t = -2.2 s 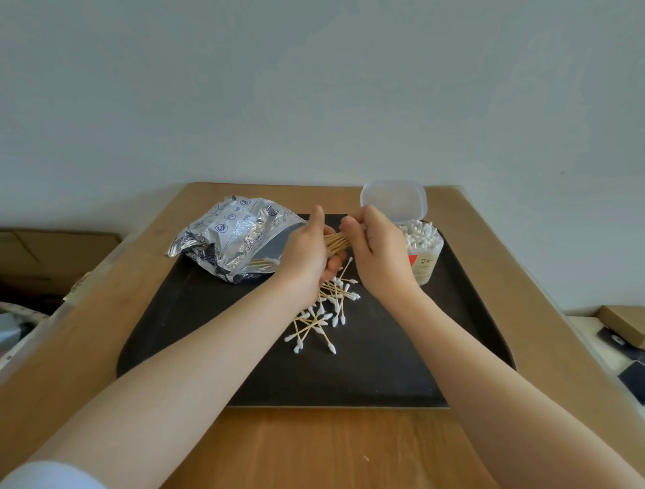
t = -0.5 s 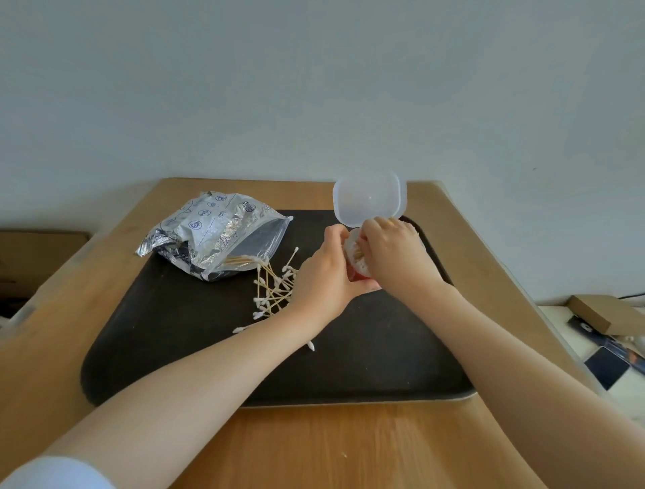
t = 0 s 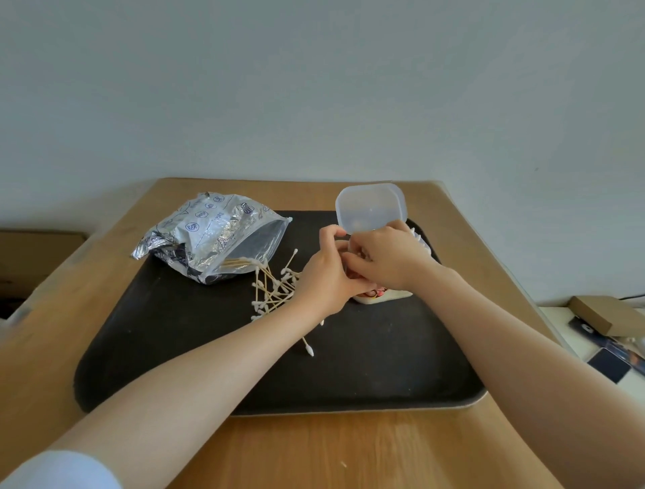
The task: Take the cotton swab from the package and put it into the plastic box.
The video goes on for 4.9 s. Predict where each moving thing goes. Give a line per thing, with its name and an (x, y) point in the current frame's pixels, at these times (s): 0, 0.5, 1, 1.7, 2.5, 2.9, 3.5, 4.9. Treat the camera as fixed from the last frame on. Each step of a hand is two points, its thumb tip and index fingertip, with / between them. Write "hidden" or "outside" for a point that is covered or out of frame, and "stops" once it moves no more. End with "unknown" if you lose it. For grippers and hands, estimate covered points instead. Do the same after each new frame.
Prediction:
bunch of cotton swabs: (276, 288) (276, 288) (284, 296) (312, 267) (294, 247) (290, 251) (289, 246) (292, 237)
left hand: (380, 278)/(347, 231) (304, 254)/(315, 232) (270, 292)/(280, 277) (259, 250)/(258, 256) (302, 248)/(311, 271) (291, 247)/(301, 260) (296, 240)/(301, 247) (312, 239)/(323, 241)
right hand: (344, 246)/(359, 261) (348, 238)/(362, 228) (304, 308)/(288, 271) (310, 269)/(327, 275) (300, 241)/(304, 262) (299, 258)/(296, 245) (292, 240)/(286, 237) (338, 220)/(287, 221)

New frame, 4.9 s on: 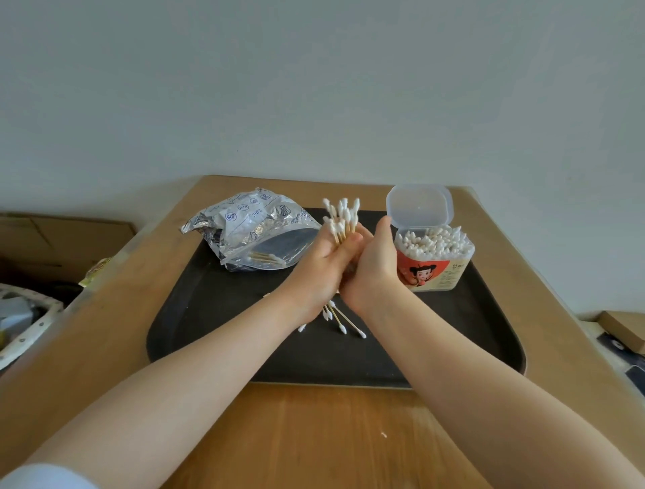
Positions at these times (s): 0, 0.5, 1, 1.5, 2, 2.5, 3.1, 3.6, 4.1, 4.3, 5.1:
plastic box with hinged lid: (433, 258) (433, 258) (433, 258) (433, 258) (439, 255) (447, 265) (431, 261) (428, 270) (437, 262) stops
bunch of cotton swabs: (342, 227) (336, 257) (360, 235) (437, 200) (446, 213) (454, 226) (415, 246) hidden hidden hidden hidden
bunch of cotton swabs: (333, 315) (333, 315) (333, 315) (333, 315) (333, 315) (333, 315) (333, 315) (333, 315) (333, 315) (320, 296) (325, 279)
left hand: (360, 230)/(369, 232) (342, 265)/(352, 273) (352, 201)/(367, 222) (425, 216)/(407, 217) (432, 269)/(417, 224) (433, 290)/(426, 246) (436, 280)/(409, 232) (416, 278)/(387, 221) (321, 309)/(295, 275) (310, 288)/(301, 272) (302, 274)/(303, 273)
right hand: (381, 215)/(333, 215) (330, 233)/(326, 236) (362, 221)/(364, 232) (442, 193)/(442, 191) (449, 205)/(447, 208) (457, 219)/(456, 222) (419, 237)/(414, 234) (394, 246)/(394, 222) (335, 264)/(366, 259) (312, 271)/(326, 256) (346, 290)/(351, 284)

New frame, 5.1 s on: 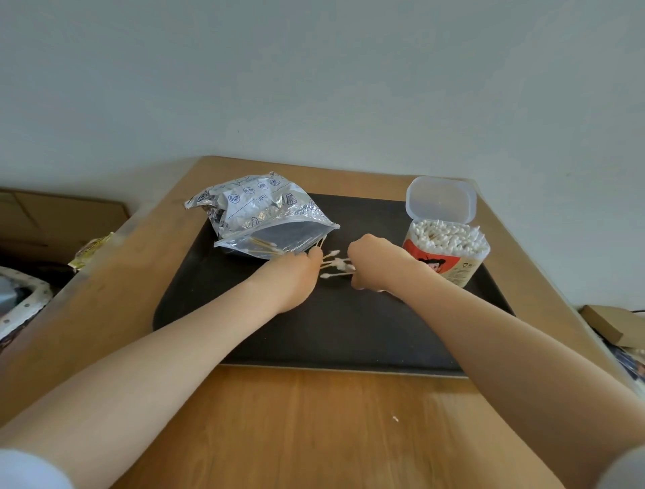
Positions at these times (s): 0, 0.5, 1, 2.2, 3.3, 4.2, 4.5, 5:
bunch of cotton swabs: (336, 265) (341, 234) (333, 216) (364, 240) (349, 257) (350, 259) (357, 258) (366, 253)
left hand: (311, 260)/(311, 258) (325, 218)/(344, 233) (332, 217)/(342, 232) (375, 248)/(368, 270) (315, 244)/(306, 242) (344, 235)/(347, 245) (362, 246)/(352, 275) (366, 260)/(349, 275)
right hand: (355, 277)/(359, 271) (338, 242)/(333, 245) (353, 225)/(346, 238) (371, 174)/(337, 181) (347, 270)/(354, 262) (361, 259)/(365, 258) (364, 265)/(358, 272) (356, 266)/(365, 264)

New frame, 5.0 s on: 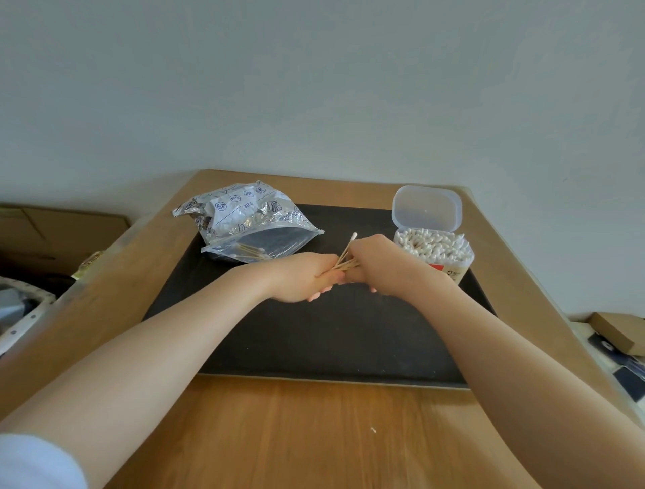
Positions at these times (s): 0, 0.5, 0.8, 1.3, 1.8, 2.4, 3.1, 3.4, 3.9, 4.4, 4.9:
silver foil package: (250, 221) (250, 221) (250, 221) (250, 221) (250, 221) (250, 221) (250, 221) (250, 221) (260, 218) (265, 212) (275, 213)
plastic box with hinged lid: (435, 254) (435, 254) (435, 254) (435, 254) (439, 258) (409, 263) (395, 266) (394, 276) (396, 258) stops
bunch of cotton swabs: (344, 263) (352, 263) (345, 252) (398, 222) (464, 198) (428, 225) (379, 250) hidden hidden hidden hidden
left hand: (348, 269)/(333, 285) (359, 243)/(353, 265) (342, 244)/(350, 250) (385, 204)/(399, 216) (447, 267)/(424, 216) (393, 293)/(385, 250) (405, 288)/(380, 226) (393, 277)/(351, 207) (255, 242)/(262, 243) (227, 235)/(241, 220) (241, 234)/(247, 205)
right hand: (339, 275)/(349, 274) (360, 225)/(367, 250) (351, 235)/(364, 246) (400, 209)/(402, 214) (468, 192)/(469, 196) (435, 217)/(435, 221) (373, 236)/(371, 231) (354, 245)/(353, 225) (314, 251)/(318, 258) (252, 247)/(262, 240) (259, 250)/(262, 252)

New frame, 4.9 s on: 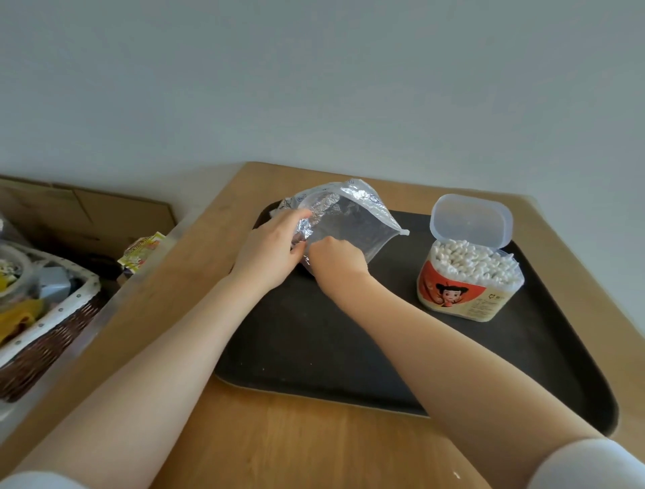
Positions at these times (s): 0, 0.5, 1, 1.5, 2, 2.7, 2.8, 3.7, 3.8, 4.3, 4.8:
silver foil package: (338, 217) (374, 225) (363, 227) stops
plastic box with hinged lid: (470, 279) (470, 279) (470, 279) (470, 279) (470, 279) (470, 279) (470, 279) (482, 283) (483, 284) (483, 286) (476, 287)
small bunch of cotton swabs: hidden (379, 251) (415, 257) (436, 236) (456, 243) (441, 263) (443, 262) (511, 243) (507, 249) (533, 257) hidden
left hand: (301, 237)/(309, 206) (343, 246)/(351, 223) (404, 258)/(407, 273) (427, 251)/(448, 245) (439, 255)/(440, 283) (433, 242)/(438, 257) (435, 237)/(440, 259) (481, 308)/(464, 253) (482, 312)/(461, 253) (485, 316)/(483, 262) (486, 322)/(467, 239)
right hand: (317, 254)/(318, 256) (398, 264)/(391, 268) (415, 265)/(411, 278) (435, 242)/(422, 245) (459, 223)/(448, 223) (454, 251)/(453, 253) (460, 254)/(458, 255) (535, 223)/(517, 222) (529, 229)/(513, 231) (556, 243)/(545, 240) (475, 275)/(465, 260)

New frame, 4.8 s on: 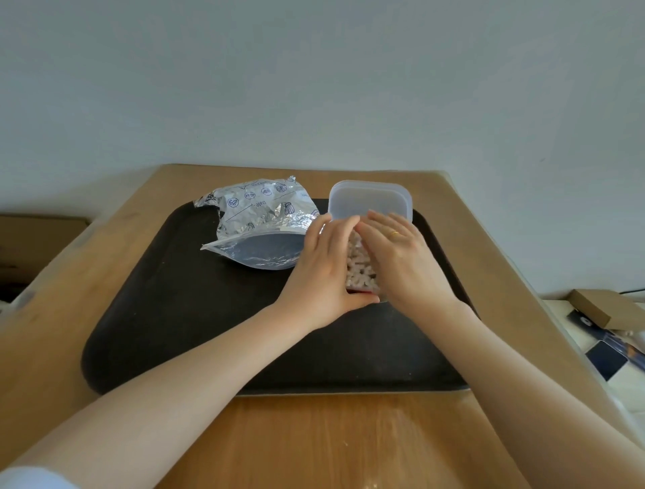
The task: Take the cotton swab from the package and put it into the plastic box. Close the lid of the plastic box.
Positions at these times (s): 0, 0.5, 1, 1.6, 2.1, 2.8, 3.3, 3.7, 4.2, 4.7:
silver foil package: (262, 221) (262, 221) (262, 221) (265, 218) (241, 224) (230, 228) (224, 215) stops
plastic box with hinged lid: (364, 263) (355, 270) (357, 274) (355, 254) (355, 254) (355, 254) (353, 248) (353, 244) (348, 252) (360, 233)
left hand: (378, 295)/(354, 218) (368, 276)/(344, 223) (359, 278)/(356, 226) (225, 236)/(251, 216) (186, 224)/(209, 188) (239, 236)/(248, 225) (309, 200)/(306, 187) (337, 220)/(338, 183) (334, 247)/(342, 228) (211, 242)/(226, 215)
right hand: (359, 252)/(356, 239) (338, 269)/(346, 230) (344, 267)/(351, 222) (332, 256)/(337, 211) (353, 258)/(326, 238) (389, 204)/(394, 178) (370, 224)/(372, 208) (370, 204)/(367, 191) (360, 245)/(353, 230) (322, 246)/(316, 225)

